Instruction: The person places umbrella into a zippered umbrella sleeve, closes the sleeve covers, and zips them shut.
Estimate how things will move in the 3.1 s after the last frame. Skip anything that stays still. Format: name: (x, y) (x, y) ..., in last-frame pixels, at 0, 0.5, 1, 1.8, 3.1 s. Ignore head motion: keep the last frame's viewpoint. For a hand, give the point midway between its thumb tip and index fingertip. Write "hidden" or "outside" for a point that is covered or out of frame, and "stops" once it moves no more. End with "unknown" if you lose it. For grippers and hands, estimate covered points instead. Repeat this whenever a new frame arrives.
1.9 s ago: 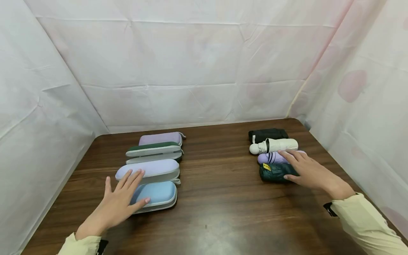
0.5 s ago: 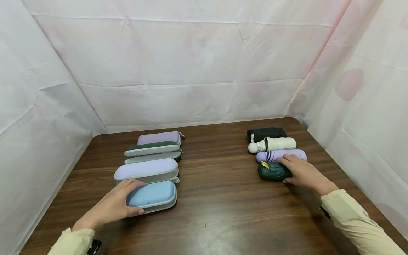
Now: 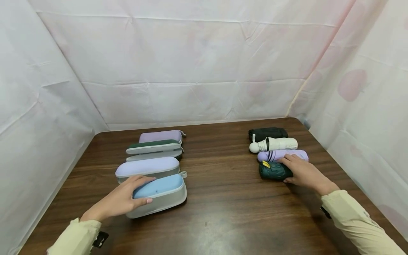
light blue zippered case: (159, 193) (179, 187) (205, 181) (218, 176) (215, 177)
dark green folded umbrella: (279, 171) (279, 171) (279, 170) (278, 171) (259, 177)
left hand: (152, 190) (173, 180) (202, 174) (219, 168) (216, 167)
right hand: (281, 173) (281, 174) (281, 174) (281, 173) (263, 177)

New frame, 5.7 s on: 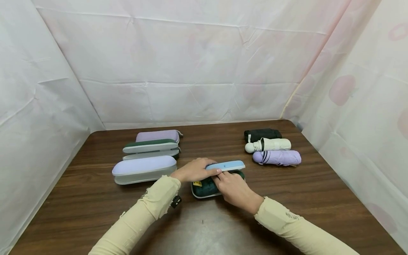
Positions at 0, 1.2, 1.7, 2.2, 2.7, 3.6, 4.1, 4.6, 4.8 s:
right hand: (216, 182) (226, 180) (224, 185) stops

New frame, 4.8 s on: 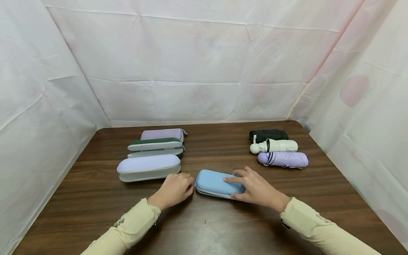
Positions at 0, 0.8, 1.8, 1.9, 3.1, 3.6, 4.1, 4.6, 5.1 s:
light blue zippered case: (222, 184) (220, 186) (219, 190) (219, 190) (219, 194) (216, 194) stops
left hand: (189, 189) (191, 188) (196, 190) (195, 190) (198, 190) (200, 190) (199, 190) (198, 190) (195, 190)
right hand: (227, 189) (225, 192) (219, 194) stops

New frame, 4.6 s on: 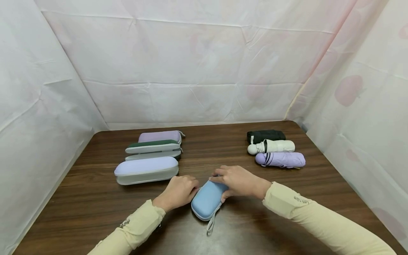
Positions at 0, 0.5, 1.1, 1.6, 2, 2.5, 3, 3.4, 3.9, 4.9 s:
light blue zippered case: (212, 195) (213, 194) (214, 193) (215, 192) (216, 190) (216, 190) (217, 189) (217, 189) stops
left hand: (196, 192) (193, 191) (190, 190) (186, 190) (183, 193) (183, 197) (183, 201) (185, 205) (192, 209) (201, 191)
right hand: (215, 192) (216, 193) (217, 193) (218, 191) (218, 190) (217, 190) (217, 190) (217, 189) (217, 189) (238, 186)

